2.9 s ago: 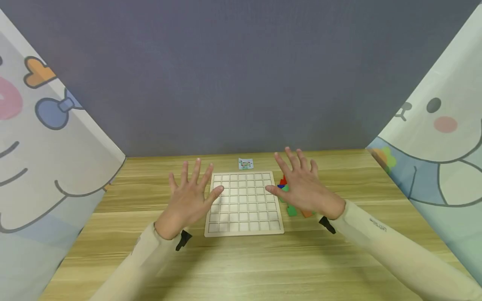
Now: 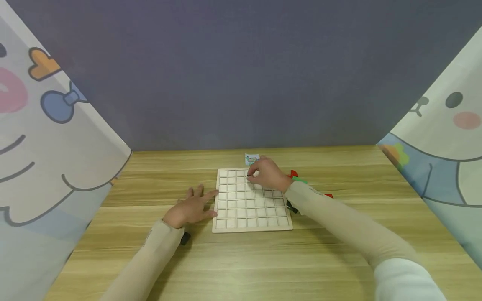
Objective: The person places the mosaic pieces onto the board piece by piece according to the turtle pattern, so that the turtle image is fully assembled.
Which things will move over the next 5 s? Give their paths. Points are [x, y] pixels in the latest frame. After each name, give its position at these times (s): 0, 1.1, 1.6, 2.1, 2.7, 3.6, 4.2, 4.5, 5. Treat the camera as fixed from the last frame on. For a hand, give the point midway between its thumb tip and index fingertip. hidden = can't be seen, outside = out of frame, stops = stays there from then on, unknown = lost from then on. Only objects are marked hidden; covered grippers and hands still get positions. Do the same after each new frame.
green square tile: [303, 184] [303, 184] [303, 184] hidden hidden [301, 182] [301, 178] [280, 177] [239, 184]
right hand: [247, 181] [220, 183] [220, 183] [239, 174] [285, 174] [306, 190] [304, 184] [284, 184] [241, 190]

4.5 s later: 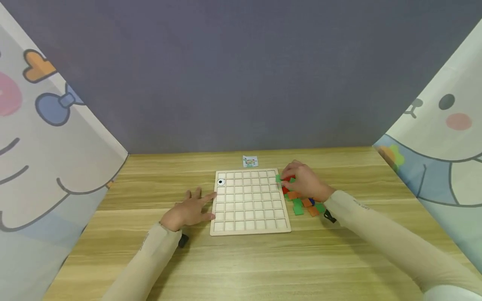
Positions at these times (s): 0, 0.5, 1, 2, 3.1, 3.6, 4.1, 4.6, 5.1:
green square tile: [279, 178] [237, 186] [219, 189] stops
right hand: [282, 185] [239, 192] [220, 196] [227, 193] [298, 190] [298, 187] [301, 187] [293, 178] [286, 175]

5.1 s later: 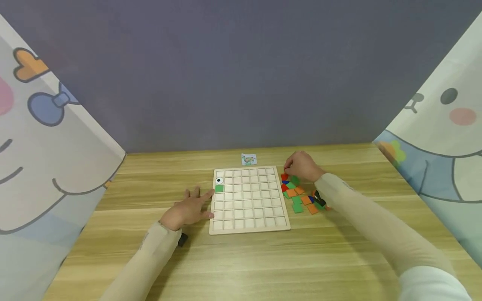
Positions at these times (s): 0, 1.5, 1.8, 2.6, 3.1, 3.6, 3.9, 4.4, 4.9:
red quarter-circle tile: [287, 171] [227, 181] stops
green square tile: [294, 180] [294, 180] [294, 180] [294, 181] [294, 181] [298, 180] [291, 176] [251, 186] [228, 189]
right hand: [285, 173] [226, 183] [227, 182] [273, 180] [296, 190] [298, 185] [290, 181] [252, 191] [227, 194]

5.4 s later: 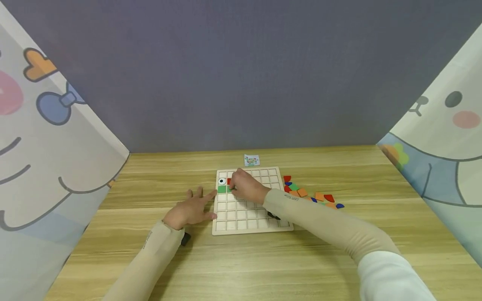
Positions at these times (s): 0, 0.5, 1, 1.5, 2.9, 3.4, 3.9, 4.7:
green square tile: [294, 187] [294, 187] [294, 187] [295, 186] [241, 194] [230, 197] stops
right hand: [229, 194] [245, 189] [283, 190] [300, 191] [242, 200] [230, 203] [230, 203] [250, 195]

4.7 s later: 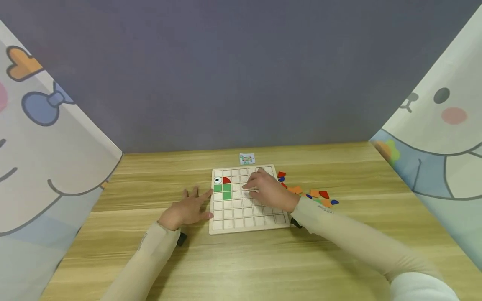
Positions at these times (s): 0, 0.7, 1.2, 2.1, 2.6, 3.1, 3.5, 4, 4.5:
red quarter-circle tile: [282, 175] [285, 172] [287, 173] [233, 204] [227, 204] stops
right hand: [246, 194] [287, 176] [288, 176] [233, 211] [226, 212] [226, 210] [230, 207] [276, 178] [285, 189]

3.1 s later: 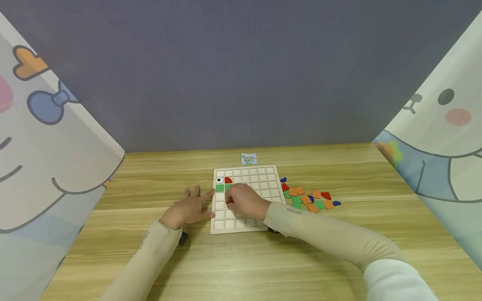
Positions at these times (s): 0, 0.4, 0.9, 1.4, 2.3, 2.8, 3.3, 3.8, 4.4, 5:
red quarter-circle tile: [285, 187] [285, 187] [285, 187] [285, 189] [293, 182] [293, 180] [250, 188] [237, 188] stops
right hand: [227, 209] [232, 207] [278, 178] [287, 190] [294, 185] [294, 186] [250, 193] [237, 192] [249, 187] [295, 197]

